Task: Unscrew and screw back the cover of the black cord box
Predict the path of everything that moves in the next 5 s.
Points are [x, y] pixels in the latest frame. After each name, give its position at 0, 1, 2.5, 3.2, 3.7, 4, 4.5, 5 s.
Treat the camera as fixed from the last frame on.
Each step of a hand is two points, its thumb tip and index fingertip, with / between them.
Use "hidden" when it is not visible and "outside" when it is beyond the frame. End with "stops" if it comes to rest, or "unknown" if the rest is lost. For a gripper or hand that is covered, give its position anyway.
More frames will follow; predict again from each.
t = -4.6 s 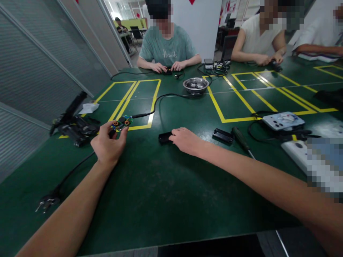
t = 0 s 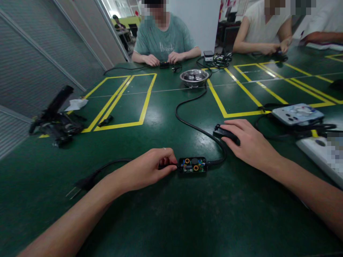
black box top cover: [226, 135] [230, 122] [190, 162] [193, 157] stops
black box bottom shell: [192, 173] [192, 173] [192, 173] [194, 166] [197, 167] stops
green-handled screwdriver: [256, 146] [256, 146] [256, 146] [256, 146] [256, 146] [260, 151] [267, 116] [272, 109]
left hand: [176, 167]/[176, 166] [177, 167]/[177, 162] [177, 164]/[178, 163] [188, 169]/[194, 151] [187, 172]/[193, 152] [183, 171]/[200, 162] stops
right hand: [225, 139]/[220, 128] [238, 126]/[235, 111] [198, 174]/[189, 156] [199, 167]/[193, 151] [237, 127]/[248, 123] [236, 136]/[248, 136] [282, 87]/[269, 99] [278, 98]/[286, 93]

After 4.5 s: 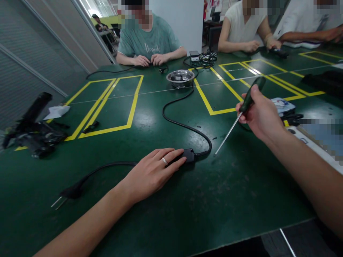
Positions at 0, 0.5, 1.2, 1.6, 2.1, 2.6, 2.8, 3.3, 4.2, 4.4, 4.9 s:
green-handled screwdriver: [242, 111] [246, 104] [246, 110] [248, 113] [248, 115] [246, 116] [247, 115] [247, 116] [242, 117] [238, 115] [239, 115]
small black screw: [199, 126] [199, 126] [193, 140] [192, 149] stops
left hand: [172, 168]/[187, 158] [173, 169]/[186, 159] [179, 170]/[194, 160] [183, 170]/[194, 159] [182, 169]/[194, 159] [182, 168]/[194, 157] [183, 168]/[193, 157] [184, 167]/[192, 153] stops
right hand: [253, 85]/[245, 96] [251, 94]/[257, 90] [256, 94]/[257, 93] [256, 97]/[259, 96] [255, 99]/[257, 98] [254, 100]/[256, 100] [254, 99]/[258, 98] [252, 100]/[256, 99] [254, 99]/[249, 102] [253, 102]/[248, 98] [258, 101]/[247, 96]

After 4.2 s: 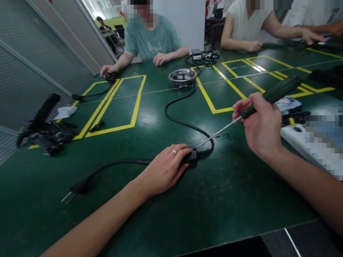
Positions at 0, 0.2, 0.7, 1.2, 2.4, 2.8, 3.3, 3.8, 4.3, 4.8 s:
green-handled screwdriver: [244, 114] [241, 113] [241, 113] [239, 113] [241, 113] [241, 113] [261, 104] [271, 100] [243, 108] [223, 120]
small black screw: [217, 137] [217, 137] [217, 137] [217, 137] [217, 137] [217, 137] [217, 137] [218, 137] [198, 148] [175, 154]
left hand: [187, 165]/[191, 153] [185, 164]/[192, 153] [187, 164]/[192, 151] [188, 163]/[192, 151] [187, 164]/[192, 151] [187, 164]/[192, 151] [187, 164]/[192, 151] [175, 165]/[175, 146] [177, 165]/[177, 150] [177, 164]/[177, 152]
right hand: [257, 96]/[252, 100] [256, 99]/[251, 95] [261, 98]/[250, 93] [257, 99]/[252, 93] [256, 96]/[251, 102] [257, 93]/[248, 104] [277, 82]/[273, 86] [288, 80]/[289, 80] [254, 91]/[248, 96] [231, 109]/[225, 112]

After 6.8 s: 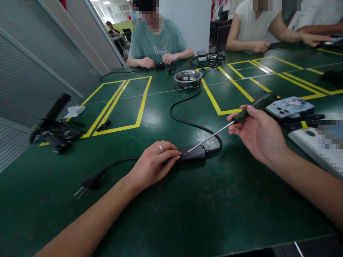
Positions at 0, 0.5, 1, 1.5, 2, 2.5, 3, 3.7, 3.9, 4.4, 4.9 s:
green-handled screwdriver: [237, 119] [237, 118] [237, 119] [234, 121] [231, 124] stops
left hand: [176, 159]/[182, 155] [174, 160]/[181, 155] [176, 165]/[184, 155] [181, 165]/[184, 147] stops
right hand: [248, 106]/[242, 108] [249, 106]/[243, 108] [248, 106]/[243, 108] [242, 115]/[242, 107] [236, 118]/[238, 115] [239, 123]/[239, 109] [233, 118]/[232, 122] [243, 125]/[238, 106] [240, 127]/[236, 107] [246, 113]/[238, 112] [248, 108]/[235, 120]

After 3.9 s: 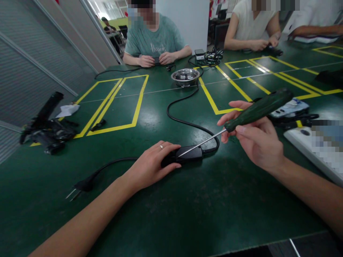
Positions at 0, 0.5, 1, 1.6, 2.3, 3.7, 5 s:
black box top cover: [189, 152] [188, 152] [189, 153] [189, 153] [192, 152] [106, 127] [181, 148]
black box bottom shell: [189, 160] [189, 160] [189, 160] [190, 160] [194, 159] [108, 132] [183, 155]
black power cord with circuit board: [189, 155] [189, 155] [189, 155] [189, 156] [192, 155] [106, 130] [101, 135]
green-handled screwdriver: [228, 127] [228, 124] [229, 126] [228, 124] [236, 121] [235, 137] [240, 131]
left hand: [178, 165]/[182, 148] [178, 165]/[182, 148] [179, 164]/[183, 148] [183, 163]/[189, 146] [188, 163]/[192, 146] [114, 132]/[107, 125] [178, 157]/[181, 145]
right hand: [236, 127]/[233, 106] [242, 113]/[234, 112] [244, 108]/[231, 120] [232, 117]/[228, 122] [237, 110]/[234, 109] [227, 125]/[231, 118] [188, 159]/[184, 139]

